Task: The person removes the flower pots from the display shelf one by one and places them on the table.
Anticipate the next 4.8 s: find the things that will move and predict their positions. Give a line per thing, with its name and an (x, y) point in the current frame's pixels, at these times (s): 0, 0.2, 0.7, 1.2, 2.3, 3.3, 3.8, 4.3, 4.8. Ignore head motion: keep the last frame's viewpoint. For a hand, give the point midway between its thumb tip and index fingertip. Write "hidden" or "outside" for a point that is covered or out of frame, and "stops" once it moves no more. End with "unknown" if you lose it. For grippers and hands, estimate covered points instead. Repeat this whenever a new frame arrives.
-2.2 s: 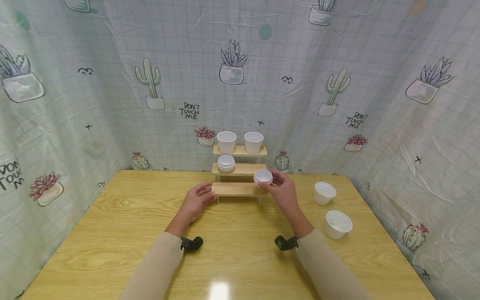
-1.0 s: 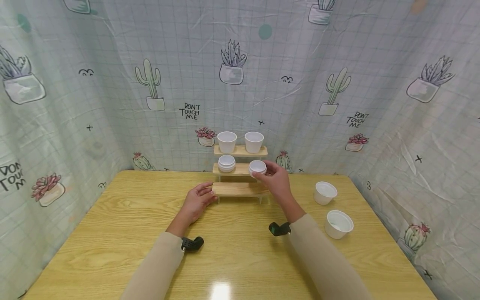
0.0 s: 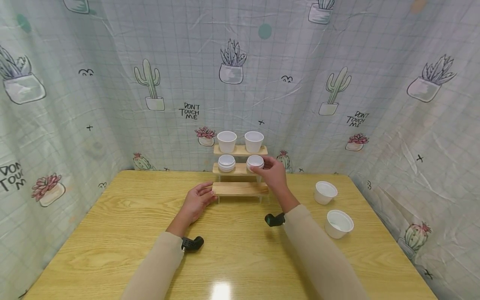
right hand: (253, 162) (252, 162) (251, 162) (251, 162) (261, 169) (276, 190) (291, 202) (307, 212) (327, 218)

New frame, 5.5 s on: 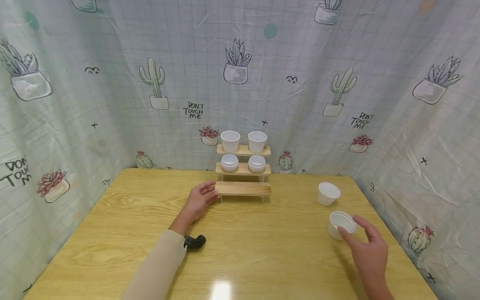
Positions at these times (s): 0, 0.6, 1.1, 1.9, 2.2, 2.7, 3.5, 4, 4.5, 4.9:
wide white plastic flower pot: (341, 225) (341, 225) (341, 225) (341, 225) (341, 225) (339, 224) (333, 221) (328, 220) (322, 215) (317, 213)
right hand: (346, 222) (348, 222) (345, 223) (342, 225) (341, 225) (339, 224) (333, 219) (328, 218) (322, 214) (316, 211)

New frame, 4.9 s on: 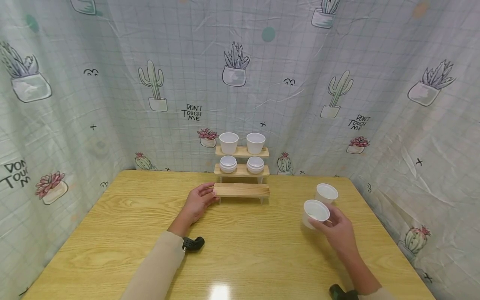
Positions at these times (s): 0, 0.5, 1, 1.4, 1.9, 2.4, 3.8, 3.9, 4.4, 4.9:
wide white plastic flower pot: (316, 213) (309, 211) (302, 210) (297, 209) (289, 207) (283, 206) (263, 202) (262, 201) (257, 199) (251, 195)
right hand: (315, 211) (307, 210) (301, 209) (295, 207) (287, 206) (281, 205) (262, 200) (261, 200) (255, 198) (250, 194)

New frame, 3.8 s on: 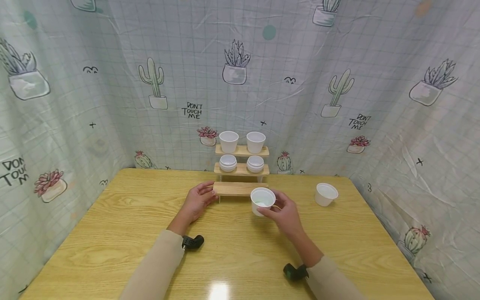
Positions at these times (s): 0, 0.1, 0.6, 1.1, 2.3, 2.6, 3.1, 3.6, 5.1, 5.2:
wide white plastic flower pot: (263, 201) (262, 200) (256, 198) (250, 194) (240, 188) (238, 186) (233, 184) (228, 184) stops
right hand: (261, 199) (260, 199) (255, 196) (249, 193) (241, 187) (237, 185) (232, 183) (228, 183) stops

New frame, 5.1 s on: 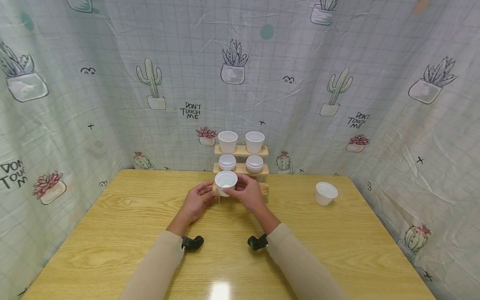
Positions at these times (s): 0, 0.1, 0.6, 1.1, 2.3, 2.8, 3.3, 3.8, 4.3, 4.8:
wide white plastic flower pot: (325, 193) (325, 193) (325, 193) (325, 193) (325, 193) (325, 193) (326, 193) (326, 193) (322, 194) (316, 197)
right hand: (226, 182) (226, 182) (231, 184) (251, 189) (317, 192) (329, 189) (329, 190) (328, 191) (322, 193) (316, 195)

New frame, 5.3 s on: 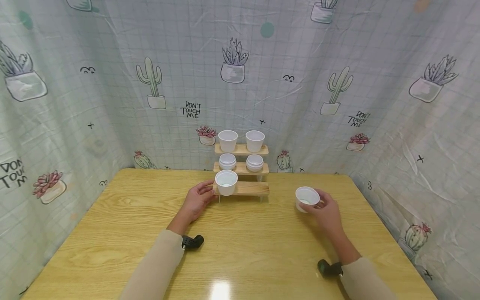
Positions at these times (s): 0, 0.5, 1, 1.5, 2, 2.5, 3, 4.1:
wide white plastic flower pot: (307, 198) (295, 199) (282, 198) (273, 193) (264, 189) (259, 185) (256, 184) (255, 182)
right hand: (306, 198) (294, 199) (281, 198) (272, 193) (264, 188) (258, 185) (255, 182) (255, 182)

